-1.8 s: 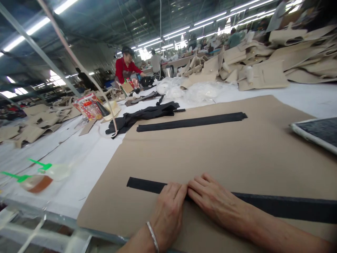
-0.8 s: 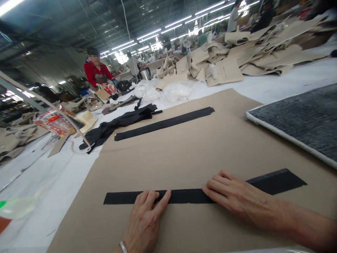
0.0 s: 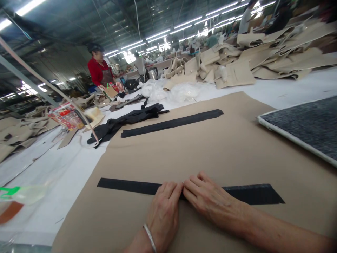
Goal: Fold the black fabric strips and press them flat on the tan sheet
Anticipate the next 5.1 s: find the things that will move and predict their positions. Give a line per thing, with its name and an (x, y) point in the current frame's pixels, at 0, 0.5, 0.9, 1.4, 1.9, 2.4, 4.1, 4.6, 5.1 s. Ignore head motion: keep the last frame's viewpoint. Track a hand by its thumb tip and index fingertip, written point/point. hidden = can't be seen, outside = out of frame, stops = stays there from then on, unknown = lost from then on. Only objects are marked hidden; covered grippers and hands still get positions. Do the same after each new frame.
black fabric strip: (182, 191) (189, 189) (194, 190) (210, 190) (222, 194) (241, 200) (160, 190) (153, 167) (161, 120)
left hand: (179, 198)/(191, 187) (181, 203)/(197, 187) (181, 205)/(201, 187) (209, 205)/(222, 192) (205, 206)/(229, 192) (207, 207)/(237, 192) (118, 178)/(117, 172) (120, 162)/(118, 162) (132, 130)/(132, 131)
right hand: (197, 194)/(194, 197) (215, 197)/(210, 199) (229, 199)/(222, 199) (235, 201)/(234, 204) (258, 203)/(253, 207) (291, 210)/(273, 208) unknown

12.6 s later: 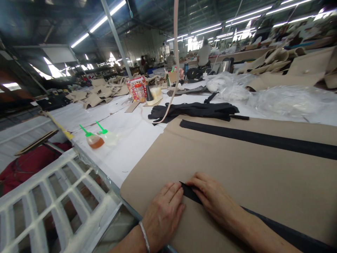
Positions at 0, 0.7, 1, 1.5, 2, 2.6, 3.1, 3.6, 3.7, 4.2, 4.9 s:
black fabric strip: (263, 222) (259, 220) (258, 220) (285, 228) (299, 237) (309, 242) (312, 247) outside outside outside outside
left hand: (188, 204)/(194, 191) (184, 203)/(192, 190) (183, 203)/(191, 191) (184, 199)/(195, 190) (194, 199)/(206, 188) (196, 201)/(212, 192) (195, 197)/(213, 194) (197, 195)/(214, 194) (216, 202)/(236, 199) (281, 245)/(310, 242) (286, 243)/outside
right hand: (201, 187)/(193, 190) (207, 196)/(191, 188) (207, 195)/(188, 184) (211, 198)/(209, 201) (225, 203)/(216, 202) (238, 211)/(230, 210) (278, 229)/(258, 223) outside/(304, 246) outside/(303, 250) outside outside

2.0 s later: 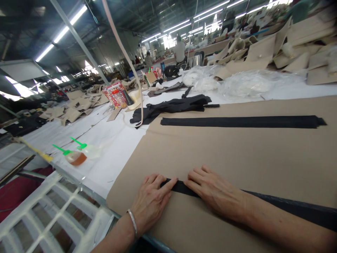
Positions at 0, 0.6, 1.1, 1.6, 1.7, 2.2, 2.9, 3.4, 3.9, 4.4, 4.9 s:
black fabric strip: (255, 200) (262, 202) (265, 205) (286, 209) (299, 211) (288, 208) (294, 210) (286, 209) (298, 213) (300, 214) (308, 215)
left hand: (175, 192)/(184, 179) (177, 193)/(190, 181) (176, 190)/(190, 183) (175, 188)/(190, 183) (189, 190)/(205, 182) (244, 211)/(263, 202) (247, 207)/(277, 207) (254, 206)/(297, 209) outside outside outside
right hand: (201, 189)/(194, 189) (212, 192)/(206, 193) (241, 199)/(227, 198) (278, 207)/(260, 206) (275, 208)/(260, 209) (290, 211)/(292, 218) outside outside outside outside outside

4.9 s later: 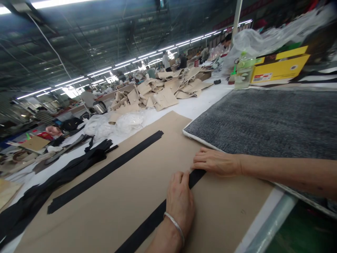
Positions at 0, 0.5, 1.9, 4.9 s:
black fabric strip: (157, 216) (161, 213) (165, 213) (80, 180)
left hand: (190, 188)/(198, 176) (195, 183)/(202, 172) (209, 179)/(212, 165) (61, 205)/(64, 198)
right hand: (207, 169)/(201, 172) (212, 167)/(213, 171) (228, 156)/(217, 158) (151, 143)/(149, 142)

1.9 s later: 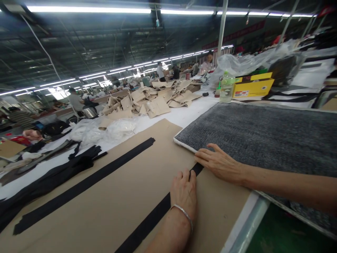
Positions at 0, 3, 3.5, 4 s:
black fabric strip: (153, 219) (62, 189) (148, 160) (148, 160)
left hand: (197, 185)/(200, 172) (34, 220)/(38, 212) unknown
right hand: (214, 163)/(205, 164) (142, 149)/(140, 148) (155, 176)/(151, 172) outside

